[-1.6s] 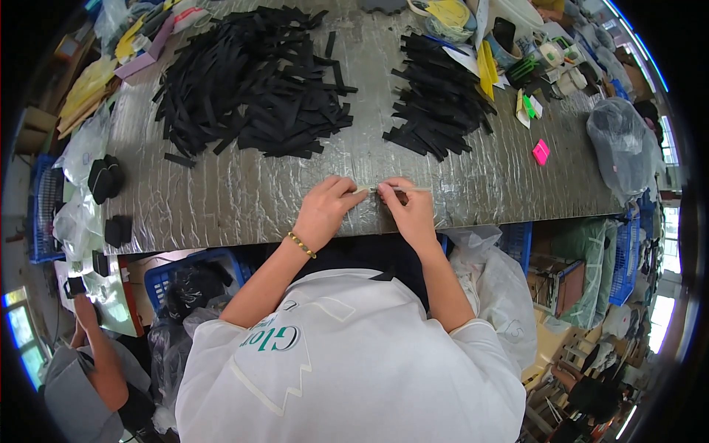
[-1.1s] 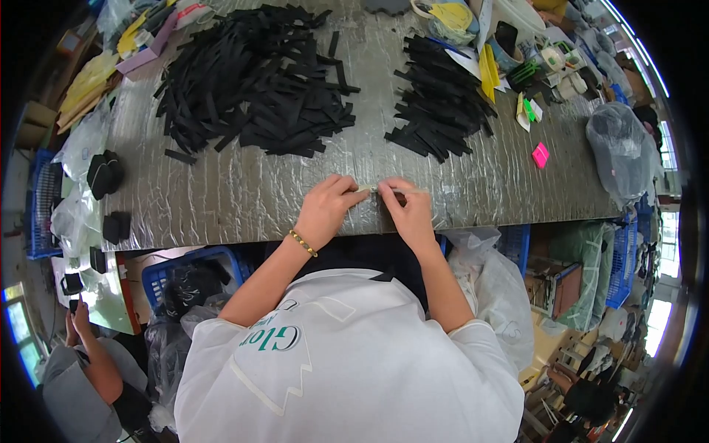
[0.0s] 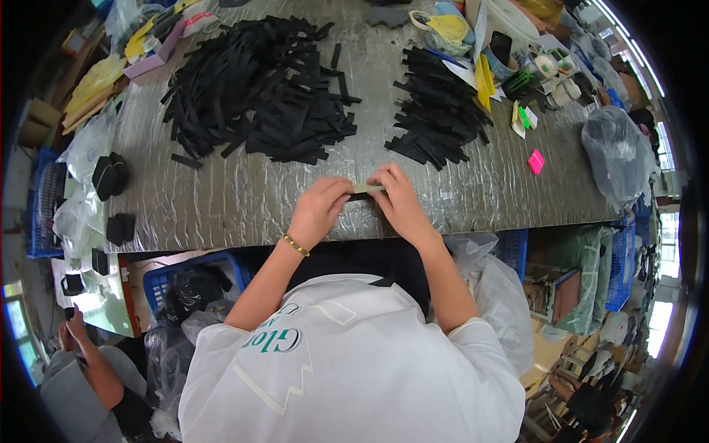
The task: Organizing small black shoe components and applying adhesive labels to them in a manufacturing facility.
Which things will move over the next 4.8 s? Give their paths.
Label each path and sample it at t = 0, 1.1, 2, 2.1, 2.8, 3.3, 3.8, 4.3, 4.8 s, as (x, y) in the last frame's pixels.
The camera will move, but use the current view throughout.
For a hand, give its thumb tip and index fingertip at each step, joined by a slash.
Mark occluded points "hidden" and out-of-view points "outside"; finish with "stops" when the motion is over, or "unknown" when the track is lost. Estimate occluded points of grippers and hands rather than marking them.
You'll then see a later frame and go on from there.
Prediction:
small beige marking template: (361, 188) (355, 192) (369, 199) (369, 199) (367, 199) (359, 198) (363, 199) (291, 156) (287, 159)
thin silver marking pen: (379, 188) (383, 199) (415, 195) (413, 196) (405, 197) (389, 198) (378, 203) (383, 203) (333, 176)
black fabric strip: (360, 196) (400, 156) (400, 156) (400, 156) (400, 156) (400, 156) (400, 156) (400, 156) hidden
black fabric strip: hidden (361, 199) (363, 200) (363, 200) (376, 199) (360, 202) (363, 195) (365, 178) (405, 168)
left hand: (347, 198)/(352, 188) (338, 203)/(342, 195) (350, 211)/(362, 202) (350, 212)/(364, 202) (351, 212)/(366, 203) (352, 204)/(362, 184) (351, 204)/(360, 188) (281, 176)/(280, 169) (275, 178)/(272, 169)
right hand: (371, 195)/(370, 182) (373, 205)/(376, 198) (401, 188)/(397, 191) (400, 190)/(391, 197) (383, 196)/(384, 195) (367, 200)/(365, 199) (378, 204)/(374, 194) (380, 200)/(382, 182) (329, 184)/(333, 172)

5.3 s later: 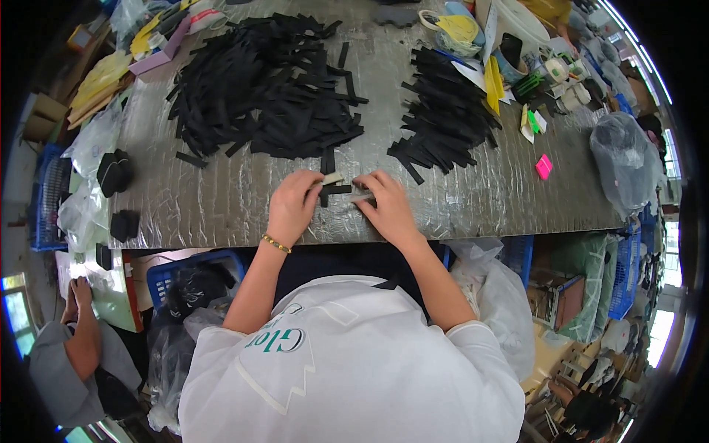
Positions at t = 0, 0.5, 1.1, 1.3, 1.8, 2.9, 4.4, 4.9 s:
small beige marking template: (330, 178) (342, 185) (374, 209) (377, 209) (380, 208) (376, 208) (320, 170) (367, 198)
thin silver marking pen: (362, 198) (388, 209) (390, 215) (391, 221) (429, 205) (407, 211) (356, 162) (374, 229)
black fabric strip: (338, 189) (358, 208) (389, 207) (391, 208) (375, 210) (378, 211) (422, 171) (422, 171)
black fabric strip: hidden hidden (352, 139) (352, 139) (352, 139) (352, 139) (354, 139) (369, 205)
left hand: (317, 190)/(320, 181) (331, 195)/(333, 187) (358, 222)/(365, 215) (360, 223)/(369, 215) (361, 223)/(376, 214) (365, 217)/(378, 201) (310, 187)/(309, 180) (351, 207)/(353, 200)
right hand: (358, 200)/(359, 188) (385, 212)/(384, 204) (384, 215)/(393, 207) (384, 217)/(392, 212) (421, 199)/(415, 200) (384, 211)/(384, 208) (363, 161)/(366, 146) (379, 217)/(382, 203)

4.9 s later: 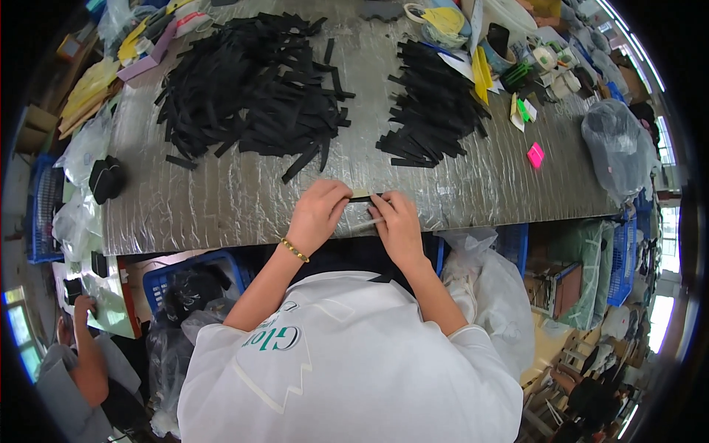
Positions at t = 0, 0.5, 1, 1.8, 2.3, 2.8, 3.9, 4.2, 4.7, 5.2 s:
small beige marking template: (359, 193) (373, 200) (381, 198) (382, 198) (383, 198) (383, 198) (378, 194) (336, 170) (304, 158) (369, 195)
thin silver marking pen: (367, 224) (387, 208) (391, 210) (431, 187) (419, 197) (417, 199) (389, 194) (380, 219) (323, 160) (377, 231)
black fabric strip: (361, 199) (384, 197) (384, 203) (394, 197) (392, 199) (392, 199) (374, 201) (365, 200) (405, 162) (405, 162)
black fabric strip: hidden hidden hidden hidden hidden hidden hidden hidden (327, 165) (368, 202)
left hand: (343, 203)/(345, 195) (355, 213)/(363, 205) (365, 212)/(374, 203) (368, 213)/(382, 202) (370, 214)/(382, 203) (370, 213)/(382, 203) (366, 204)/(375, 188) (325, 188)/(324, 179) (296, 177)/(294, 169) (355, 206)/(357, 199)
right hand: (371, 211)/(374, 198) (379, 211)/(390, 199) (385, 210)/(394, 201) (434, 177)/(406, 184) (400, 193)/(397, 196) (398, 196)/(398, 198) (389, 199)/(389, 188) (380, 208)/(381, 194) (325, 173)/(338, 165) (382, 214)/(382, 204)

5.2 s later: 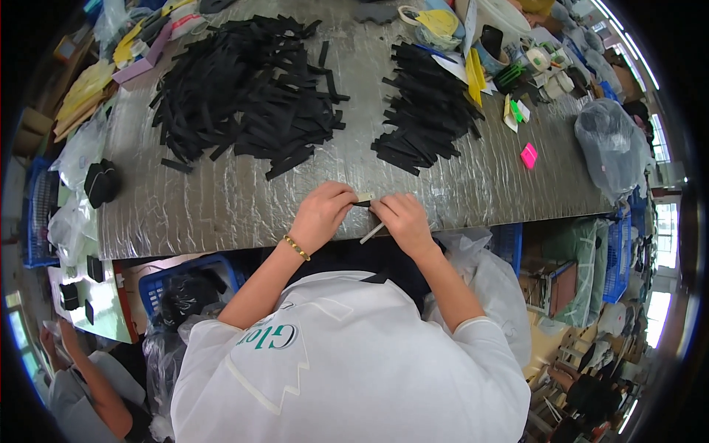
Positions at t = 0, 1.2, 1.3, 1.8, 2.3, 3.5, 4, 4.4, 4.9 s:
small beige marking template: (363, 197) (372, 201) (371, 201) (372, 202) (362, 198) (271, 160) (335, 189) (350, 200) (355, 201)
thin silver marking pen: (372, 233) (408, 202) (408, 202) (406, 202) (389, 200) (349, 179) (354, 220) (370, 214) (402, 192)
black fabric strip: (362, 204) (381, 203) (380, 203) (381, 203) (364, 203) (401, 169) stops
black fabric strip: (288, 165) (288, 165) (288, 165) (288, 165) (288, 165) (288, 165) (336, 196) (362, 200) (349, 203)
left hand: (350, 208)/(352, 202) (355, 216)/(370, 207) (355, 216)/(370, 207) (355, 215)/(371, 206) (356, 207)/(368, 179) (265, 181)/(261, 176) (319, 203)/(320, 196) (335, 213)/(341, 205) (338, 215)/(352, 204)
right hand: (377, 216)/(377, 206) (392, 197)/(387, 201) (386, 200)/(385, 200) (387, 200)/(387, 199) (369, 202)/(367, 200) (355, 167)/(355, 155) (360, 203)/(354, 192) (361, 208)/(369, 201) (384, 190)/(384, 189)

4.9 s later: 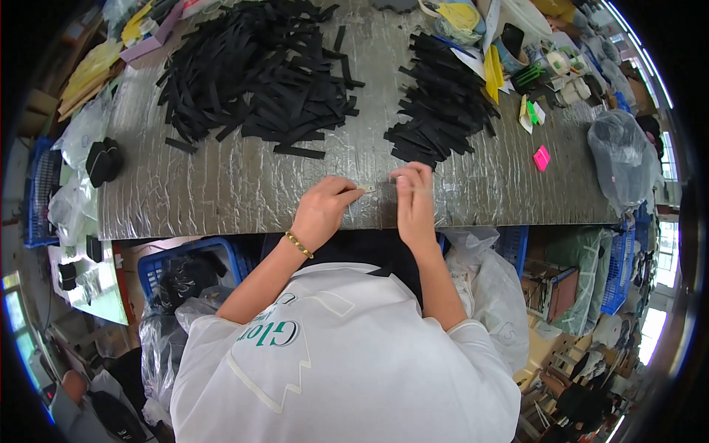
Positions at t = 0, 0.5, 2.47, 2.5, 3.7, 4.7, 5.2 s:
small beige marking template: (364, 189) (366, 188) (276, 142) (278, 141) (355, 187) (356, 187) (345, 184)
thin silver marking pen: (413, 184) (402, 189) (356, 170) (344, 167) (377, 192) (391, 188) (371, 186)
black fabric strip: (358, 192) (372, 190) (412, 162) stops
black fabric strip: (299, 152) (299, 152) (299, 152) (299, 152) (365, 184) (365, 190) (345, 190)
left hand: (345, 203)/(361, 193) (346, 204)/(363, 194) (262, 164)/(260, 155) (266, 163)/(263, 154) (336, 201)/(347, 192) (338, 200)/(351, 192) (335, 195)/(346, 173)
right hand: (395, 181)/(395, 180) (380, 188)/(378, 187) (363, 171)/(368, 157) (348, 170)/(352, 156) (375, 180)/(377, 179) (367, 187)/(367, 187) (349, 188)/(348, 187)

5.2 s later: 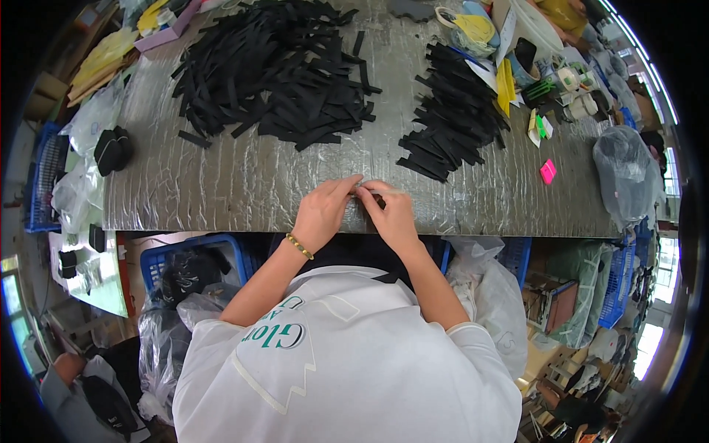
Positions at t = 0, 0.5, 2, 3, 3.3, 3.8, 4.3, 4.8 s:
small beige marking template: (357, 188) (358, 189) (322, 157) (387, 194) stops
thin silver marking pen: (382, 192) (370, 190) (375, 172) (400, 203) (402, 201) (436, 189) (427, 197) (425, 200)
black fabric strip: hidden hidden (353, 155) (397, 192) (391, 202) (401, 195) stops
left hand: (346, 198)/(359, 178) (345, 196)/(352, 182) (312, 176)/(309, 167) (368, 209)/(379, 202) (370, 207)/(383, 200) (372, 211)/(388, 201) stops
right hand: (361, 193)/(360, 191) (371, 195)/(369, 182) (372, 162)/(373, 153) (392, 203)/(402, 197) (396, 201)/(402, 197) (429, 180)/(409, 188) (407, 193)/(405, 195) (405, 197)/(405, 196)

